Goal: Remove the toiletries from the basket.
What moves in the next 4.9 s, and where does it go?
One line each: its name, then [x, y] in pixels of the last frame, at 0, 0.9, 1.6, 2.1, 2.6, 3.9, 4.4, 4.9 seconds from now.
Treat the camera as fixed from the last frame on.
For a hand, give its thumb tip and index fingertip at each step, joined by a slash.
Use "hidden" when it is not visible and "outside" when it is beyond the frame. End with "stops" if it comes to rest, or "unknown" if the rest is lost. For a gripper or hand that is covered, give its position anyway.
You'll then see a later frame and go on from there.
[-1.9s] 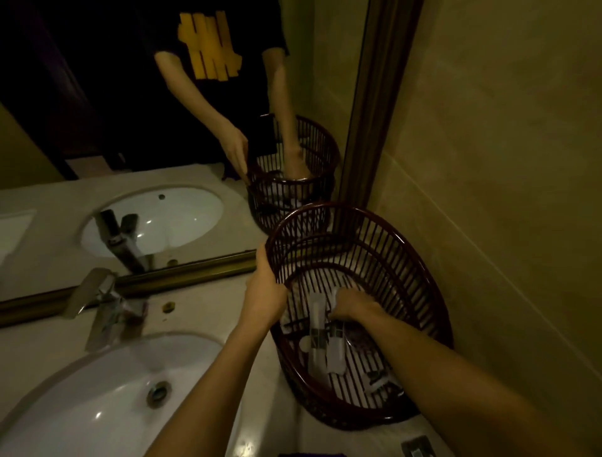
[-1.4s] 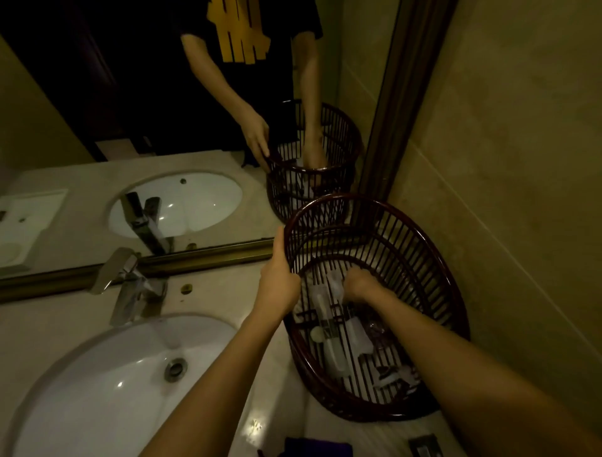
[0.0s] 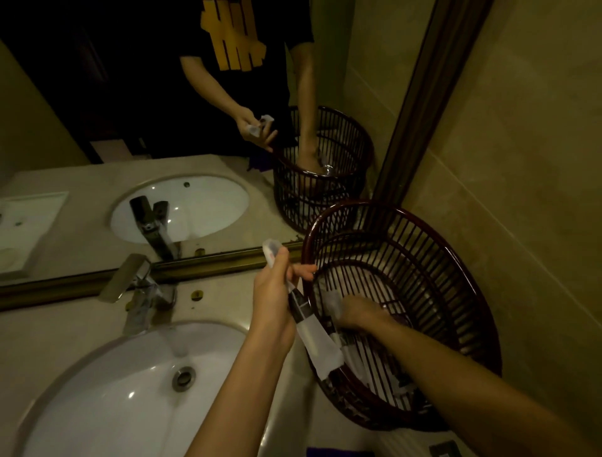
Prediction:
wrapped toothbrush packet: [301, 309] [300, 307] [303, 335] [304, 328] [306, 336] [315, 333] [315, 337] [316, 340]
wrapped comb packet: [342, 332] [311, 275] [293, 292] [292, 289] [297, 294] [298, 295] stops
small square white sachet: [416, 384] [416, 384] [416, 384] hidden hidden [289, 290] [292, 290] [294, 291]
left hand: [285, 249]/[300, 273] [270, 238]/[310, 246] [284, 251]/[283, 256] [280, 248]/[284, 259] [286, 252]/[288, 262] [290, 279]/[285, 268] unknown
right hand: [335, 318]/[342, 314] [304, 261]/[309, 265] [357, 300]/[356, 297] unknown

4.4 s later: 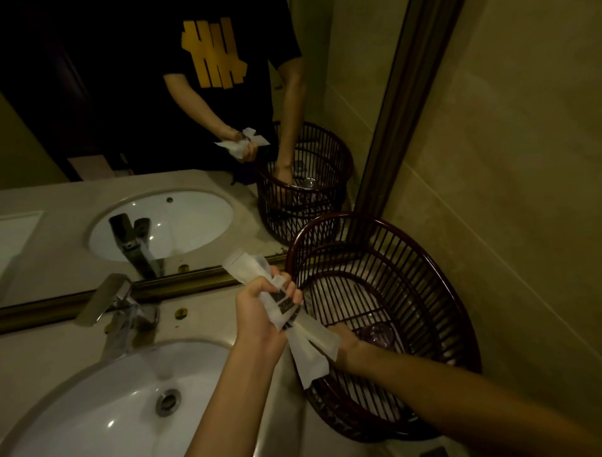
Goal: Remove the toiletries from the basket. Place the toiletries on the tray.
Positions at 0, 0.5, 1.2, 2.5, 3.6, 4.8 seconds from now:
wrapped toothbrush packet: [298, 346] [301, 348] [303, 346] [302, 348] [132, 451] outside
wrapped comb packet: [283, 308] [285, 308] [287, 310] [287, 312] [109, 413] outside
small square white sachet: [275, 307] [275, 308] [276, 309] [282, 318] outside outside
small round white soap: hidden hidden [278, 291] [276, 300] [88, 402] outside
translucent purple cup: [378, 336] [378, 336] hidden [376, 344] [201, 338] outside

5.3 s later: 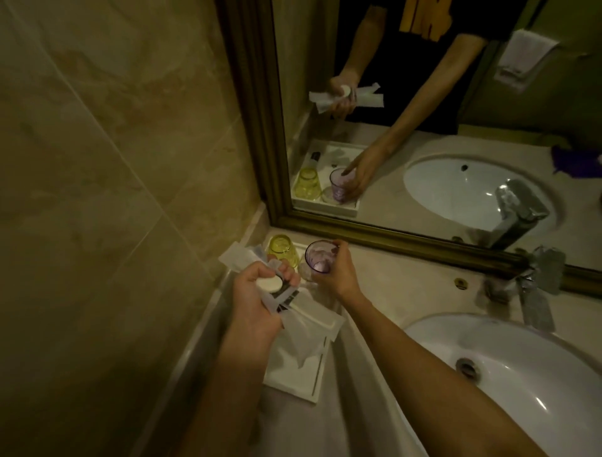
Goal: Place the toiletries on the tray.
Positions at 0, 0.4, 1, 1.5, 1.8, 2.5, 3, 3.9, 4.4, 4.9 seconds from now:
wrapped toothbrush packet: [296, 328] [286, 335] [272, 344] [279, 348] [273, 348] [260, 356] [247, 330] [280, 300] [276, 308] [263, 328]
wrapped comb packet: [286, 296] [253, 269] [274, 315] [286, 323] [274, 319] [266, 322] [294, 336] [285, 344] stops
small square white sachet: [277, 294] [253, 300] [251, 301] [264, 309] [294, 304] [284, 322] [277, 337] stops
left hand: [279, 275]/[274, 273] [278, 273]/[275, 269] [266, 276]/[268, 280] [281, 284]/[304, 280] [274, 290]/[284, 288] [268, 294]/[283, 292] [246, 289]/[259, 287] [269, 324]/[276, 326] [268, 350]/[270, 352] [252, 356]/[255, 346]
right hand: [309, 278]/[336, 244] [275, 299]/[285, 290] [307, 353]/[312, 367] [311, 302]/[308, 313] [317, 295]/[314, 300] [259, 325]/[266, 327] [290, 338]/[289, 348] [286, 294]/[289, 298] [289, 271]/[292, 276] [276, 297]/[279, 301]

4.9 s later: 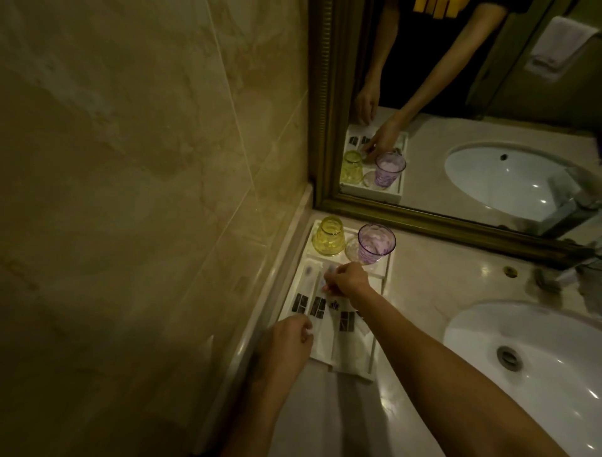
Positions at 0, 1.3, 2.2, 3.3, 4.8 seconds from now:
wrapped comb packet: [347, 321] [350, 317] [339, 306] [348, 305] [348, 305]
left hand: [312, 332]/[313, 323] [339, 338]/[337, 320] [334, 338]/[338, 322] [336, 354]/[340, 334] [355, 308]/[352, 304]
right hand: [327, 277]/[330, 282] [365, 301]/[373, 310] [339, 303]/[347, 311] [367, 307]/[363, 303] [385, 333]/[382, 340]

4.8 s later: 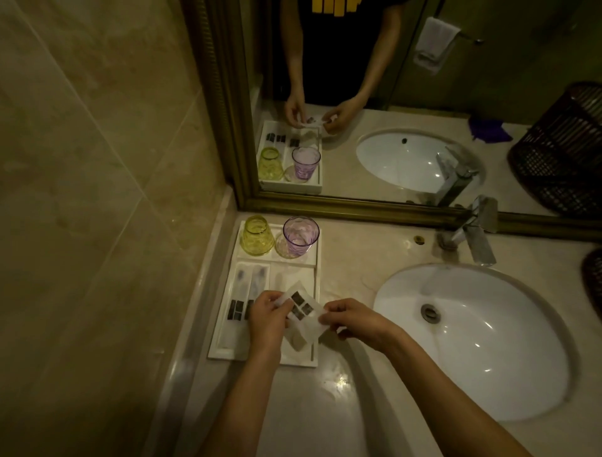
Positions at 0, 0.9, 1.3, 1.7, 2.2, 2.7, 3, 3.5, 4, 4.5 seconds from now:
small square white sachet: [302, 309] [298, 289] stops
translucent purple cup: [300, 236] [300, 236] [300, 236] [300, 236] [300, 236] [300, 236] [300, 236] [300, 236] [301, 236] [292, 262]
left hand: [289, 302]/[286, 298] [296, 316]/[302, 313] [307, 321]/[308, 307] [302, 322]/[303, 300] [277, 335]/[273, 300] [276, 335]/[273, 300] [276, 335]/[272, 301] [275, 336]/[272, 299] [273, 336]/[272, 300] [277, 261]/[276, 257]
right hand: [320, 319]/[318, 326] [308, 267]/[307, 254] [313, 295]/[307, 282] [302, 300]/[308, 277] [302, 341]/[300, 330] [302, 341]/[300, 339] [299, 361]/[302, 346] [301, 338]/[298, 332] [305, 251]/[308, 246] [304, 282]/[299, 266]

